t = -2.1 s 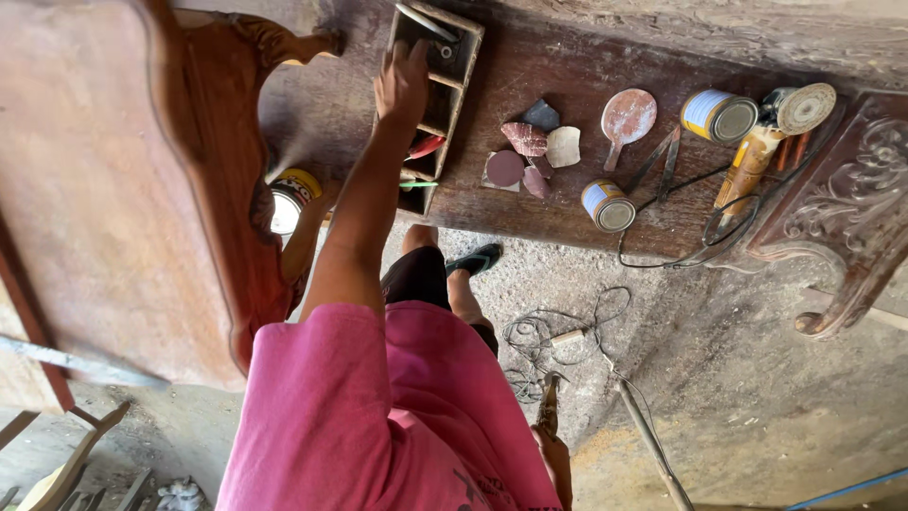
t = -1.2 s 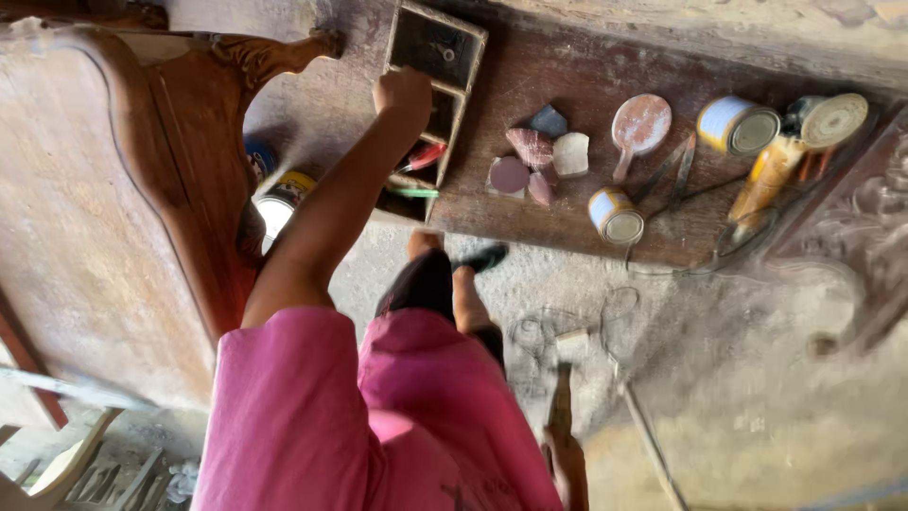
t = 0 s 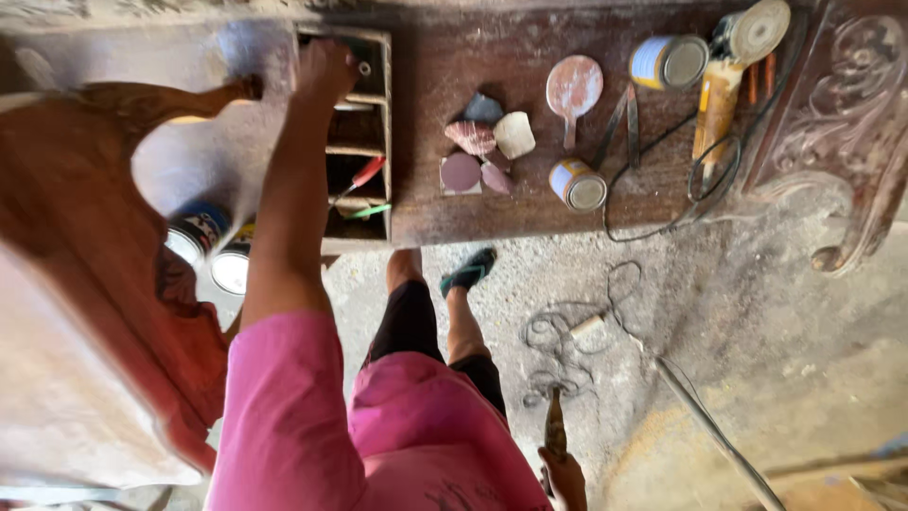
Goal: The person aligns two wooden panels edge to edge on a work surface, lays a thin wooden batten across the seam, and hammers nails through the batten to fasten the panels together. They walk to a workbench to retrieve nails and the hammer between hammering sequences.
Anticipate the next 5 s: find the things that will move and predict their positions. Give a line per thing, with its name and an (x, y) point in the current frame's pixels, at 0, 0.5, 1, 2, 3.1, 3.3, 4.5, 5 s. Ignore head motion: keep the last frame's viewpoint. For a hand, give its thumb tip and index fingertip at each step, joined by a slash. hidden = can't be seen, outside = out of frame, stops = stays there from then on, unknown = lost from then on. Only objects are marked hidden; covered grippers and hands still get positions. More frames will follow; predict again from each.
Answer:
claw hammer: (555, 429) (561, 367) (580, 354) hidden outside outside outside outside
metal nail: hidden (411, 171) outside hidden hidden hidden outside outside
left hand: (369, 57)/(357, 63) (413, 172)/(422, 170) outside outside outside outside outside outside
right hand: (534, 440)/(539, 452) (550, 385)/(554, 392) (560, 371)/(570, 370) (373, 411)/(393, 398) outside outside outside outside

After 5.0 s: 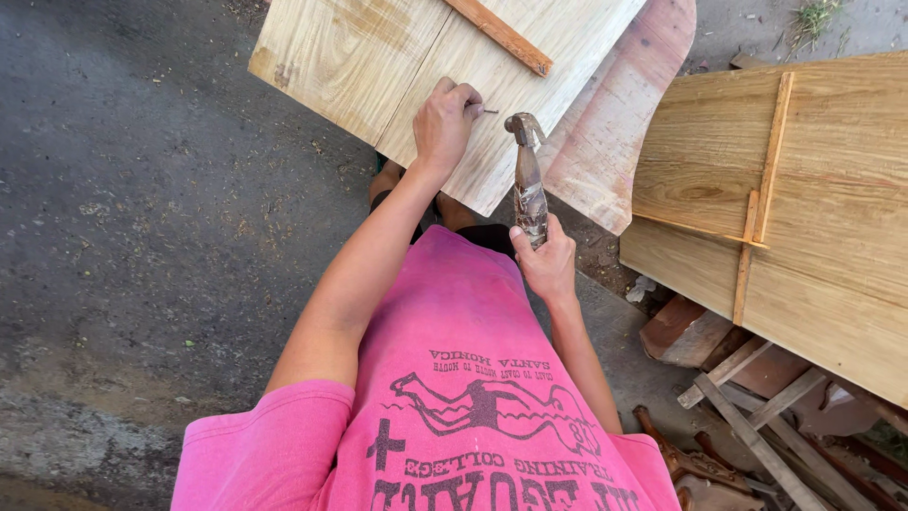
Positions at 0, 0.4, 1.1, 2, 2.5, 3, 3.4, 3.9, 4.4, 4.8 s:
claw hammer: (529, 185) (526, 167) (526, 169) (525, 166) (514, 167) (532, 169) (520, 169) (522, 164) (524, 166) (567, 194)
left hand: (481, 108)/(477, 105) (479, 105)/(476, 102) (486, 108)/(481, 104) (483, 110)/(479, 106) (483, 111)/(478, 106) (476, 105)/(470, 102) (478, 107)/(473, 103) (478, 107)/(475, 102) (477, 100)/(474, 96) (470, 93)/(471, 90)
right hand: (514, 227)/(525, 226) (512, 213)/(530, 207) (508, 212)/(526, 204) (510, 213)/(527, 207) (508, 211)/(526, 205) (516, 214)/(533, 204) (508, 212)/(525, 205) (507, 207)/(526, 203) (513, 212)/(529, 209) (543, 232)/(555, 232)

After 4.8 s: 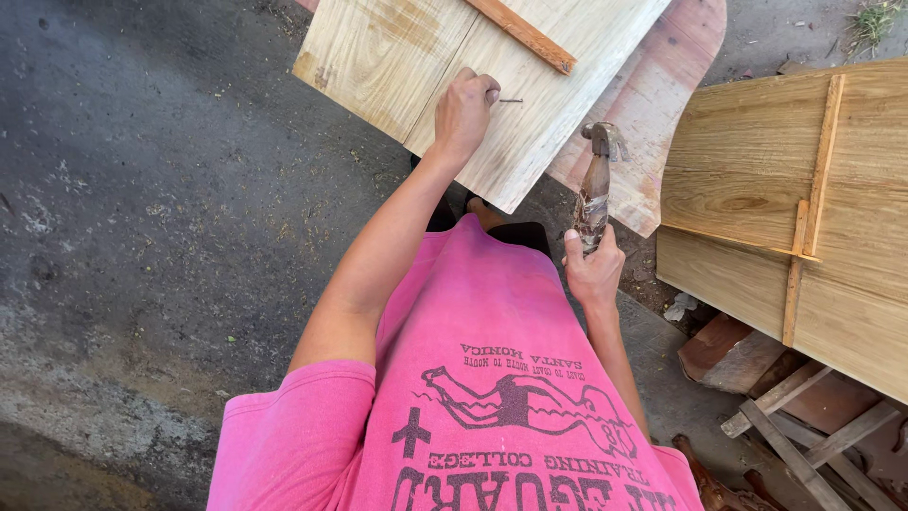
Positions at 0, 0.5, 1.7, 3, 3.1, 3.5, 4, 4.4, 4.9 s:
claw hammer: (593, 192) (598, 203) (613, 203) (578, 109) (592, 114) (601, 114) (593, 101) (603, 109) (572, 106)
metal nail: (509, 101) hidden (526, 43) (548, 43) hidden hidden hidden hidden hidden
thin orange wooden batten: (515, 28) (515, 28) (515, 28) (515, 28) (515, 28) (485, 0) stops
left hand: (497, 94)/(497, 91) (516, 79)/(522, 63) (545, 38)/(551, 30) (543, 40)/(551, 26) (535, 34)/(544, 22) (525, 32)/(530, 31) (524, 31)/(529, 32) stops
right hand: (568, 229)/(580, 230) (575, 242)/(583, 247) (583, 243)/(590, 241) (555, 159)/(584, 148) (558, 160)/(587, 151) (567, 157)/(592, 147) (564, 153)/(595, 138) (566, 156)/(595, 146) (564, 159)/(588, 151)

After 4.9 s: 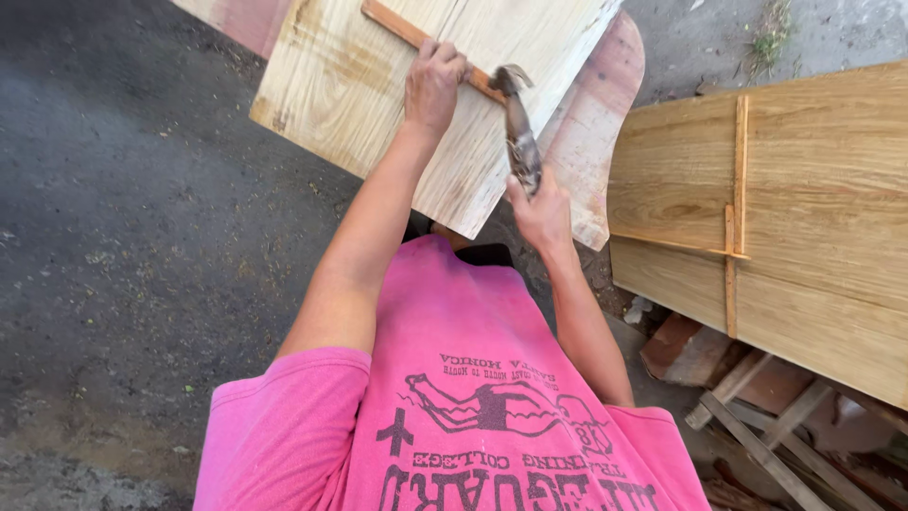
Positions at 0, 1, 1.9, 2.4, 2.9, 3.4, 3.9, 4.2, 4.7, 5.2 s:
claw hammer: (519, 133) (556, 177) stops
thin orange wooden batten: (437, 50) (442, 52) (415, 50) (437, 45) (426, 61) (416, 68) (421, 70) (420, 71) (423, 67) (426, 64)
light wooden panel with white edge: (485, 111) (488, 90) (457, 86) (448, 81) (479, 80) (486, 75) (486, 74) (477, 77) stops
light wooden panel with brown stain: (350, 80) (350, 80) (350, 80) (350, 80) outside outside outside outside outside outside
left hand: (467, 65)/(470, 69) (537, 164)/(482, 84) (499, 150)/(432, 92) (499, 154)/(429, 94) outside outside outside stops
right hand: (517, 182)/(538, 173) (519, 121)/(530, 79) (466, 111)/(470, 83) (508, 24)/outside outside outside outside (489, 0)/outside (487, 5)/outside (487, 3)/outside

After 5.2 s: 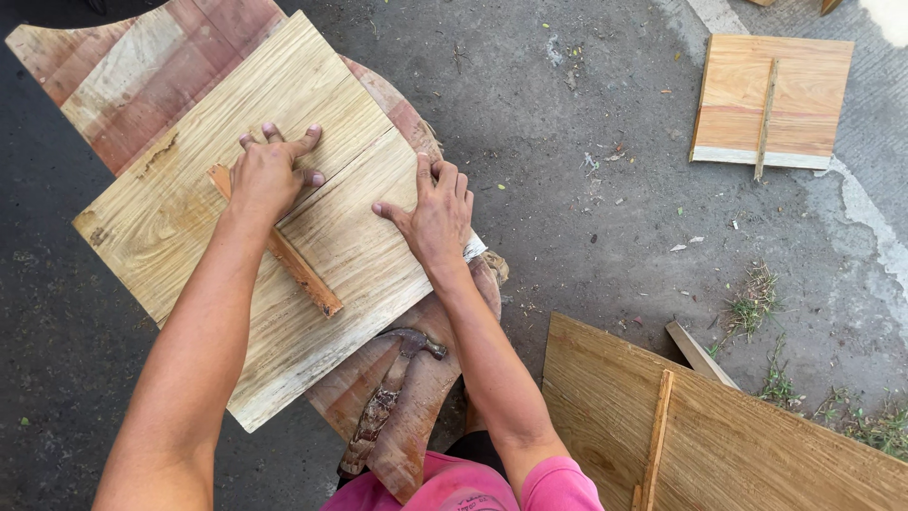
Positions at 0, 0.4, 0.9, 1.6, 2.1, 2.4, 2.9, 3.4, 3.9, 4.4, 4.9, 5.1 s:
thin orange wooden batten: (278, 244) (273, 242) (278, 243) (282, 245) (282, 239) (275, 243) (271, 223) (247, 192) (277, 222) (278, 228) (272, 231) (270, 230)
light wooden panel with white edge: (315, 274) (316, 273) (314, 272) (316, 272) (314, 273) (313, 277) (340, 276) (338, 270) (336, 263) (336, 267) (328, 271) (338, 270)
light wooden panel with brown stain: (234, 170) (230, 172) (229, 173) (235, 180) (243, 171) (236, 190) (250, 176) (237, 191) (237, 191) (237, 191) (237, 191) (227, 177)
left hand: (324, 181)/(317, 130) (318, 181)/(311, 130) (322, 179)/(315, 126) (367, 207)/(326, 125) (361, 223)/(312, 143) (363, 218)/(314, 140) (386, 197)/(336, 115) (350, 218)/(290, 180) (386, 328)/(315, 265) (386, 330)/(314, 265) (318, 291)/(264, 232) (313, 241)/(230, 175)
right hand: (371, 210)/(423, 155) (368, 214)/(421, 156) (371, 210)/(424, 155) (417, 211)/(431, 156) (408, 225)/(417, 170) (407, 222)/(419, 160) (334, 291)/(345, 263) (333, 268)/(350, 254) (328, 265)/(355, 255) (326, 272)/(350, 260) stops

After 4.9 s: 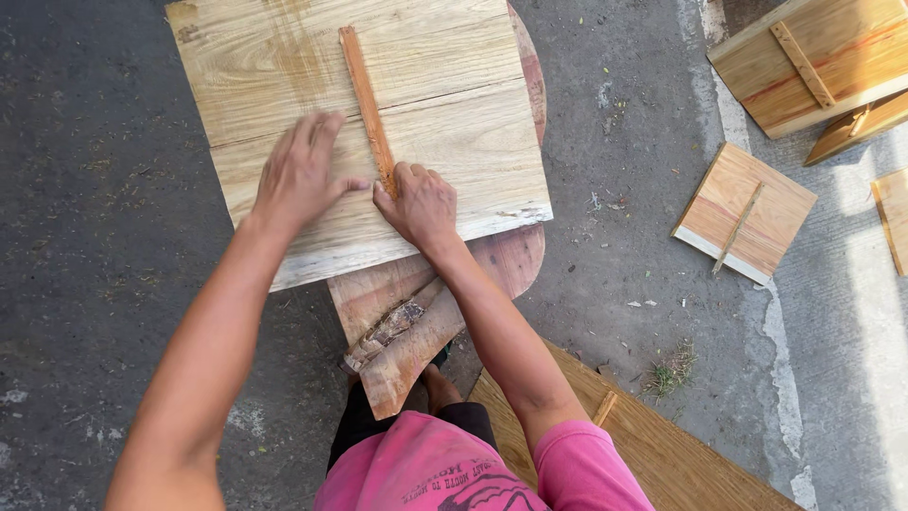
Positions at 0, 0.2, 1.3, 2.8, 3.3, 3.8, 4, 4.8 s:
thin orange wooden batten: (369, 116) (371, 114) (371, 121) (376, 110) (385, 93) (384, 92) (383, 99) (393, 91)
light wooden panel with white edge: (386, 182) (395, 185) (385, 180) (392, 182) (410, 167) (408, 162) (409, 167) (413, 155)
left hand: (374, 194)/(342, 118) (383, 148)/(334, 49) (389, 163)/(360, 59) (399, 157)/(370, 58) (407, 260)/(401, 165) (411, 254)/(388, 144) (408, 256)/(383, 146) (414, 252)/(394, 139)
right hand: (379, 186)/(403, 187) (382, 181)/(403, 180) (414, 176)/(437, 161) (384, 177)/(413, 181) (399, 166)/(424, 170) (396, 163)/(427, 176) (394, 167)/(423, 176) (405, 156)/(438, 169)

